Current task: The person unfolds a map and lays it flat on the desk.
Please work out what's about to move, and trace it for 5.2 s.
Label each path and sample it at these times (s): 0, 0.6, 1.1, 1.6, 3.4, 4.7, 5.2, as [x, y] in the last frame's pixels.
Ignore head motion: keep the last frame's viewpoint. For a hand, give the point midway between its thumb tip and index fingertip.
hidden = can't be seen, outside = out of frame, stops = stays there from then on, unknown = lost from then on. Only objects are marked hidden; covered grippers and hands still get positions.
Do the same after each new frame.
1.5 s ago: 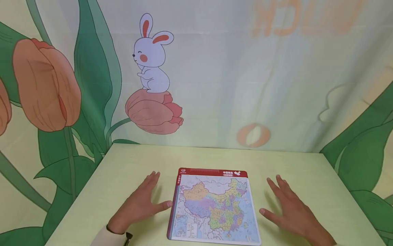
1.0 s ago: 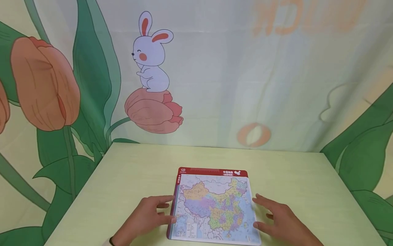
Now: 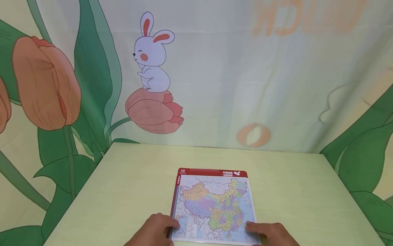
left hand: [180, 227] [180, 227] [181, 228] [181, 228] [196, 245] [176, 183] [177, 183]
right hand: [241, 228] [242, 229] [242, 230] [244, 229] [250, 210] outside outside

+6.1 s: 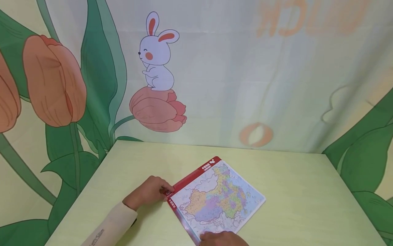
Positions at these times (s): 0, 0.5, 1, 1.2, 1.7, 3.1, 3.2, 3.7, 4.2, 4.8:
folded map of China with red border: [216, 200] [215, 197] [214, 196] [213, 195] [213, 193] stops
left hand: [174, 190] [174, 194] [174, 196] [176, 196] [179, 203] [184, 208] stops
right hand: [196, 245] [206, 241] [213, 237] [216, 235] [230, 224] [212, 212] [208, 211] [191, 209] [190, 211] [193, 220]

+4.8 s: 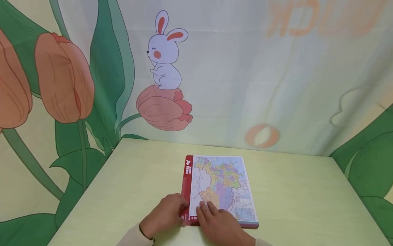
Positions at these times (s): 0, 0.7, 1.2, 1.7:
left hand: [189, 208] [188, 208] [184, 205] [173, 202]
right hand: [198, 220] [224, 202] [244, 192] [267, 183]

